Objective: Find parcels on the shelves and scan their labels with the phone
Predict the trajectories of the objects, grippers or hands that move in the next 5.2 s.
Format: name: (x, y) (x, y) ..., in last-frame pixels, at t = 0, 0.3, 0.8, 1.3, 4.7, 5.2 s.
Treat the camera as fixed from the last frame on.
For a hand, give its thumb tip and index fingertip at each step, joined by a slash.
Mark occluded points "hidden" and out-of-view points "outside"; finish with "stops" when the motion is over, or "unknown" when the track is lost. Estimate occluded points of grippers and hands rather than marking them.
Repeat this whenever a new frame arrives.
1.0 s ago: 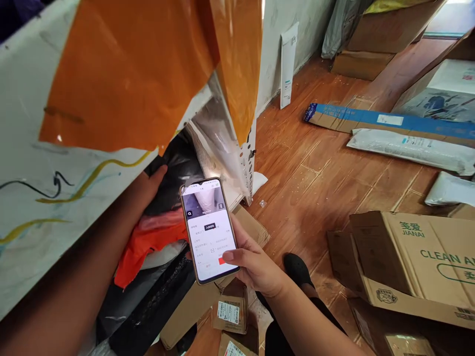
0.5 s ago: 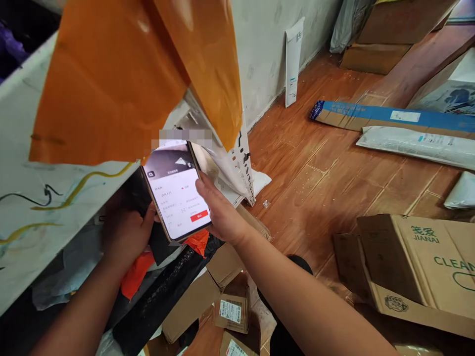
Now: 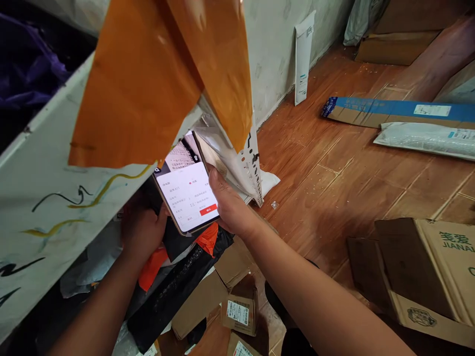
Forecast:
smartphone: (186, 184) (187, 185) (187, 186) (198, 204) (221, 238) (225, 240)
black plastic parcel: (173, 223) (173, 224) (174, 225) (170, 219) (174, 234) (174, 234)
right hand: (204, 168)/(184, 163) (203, 168)/(185, 157) (202, 168)/(184, 159) (203, 240)/(202, 184) (255, 227)/(217, 208) (248, 252)/(222, 212)

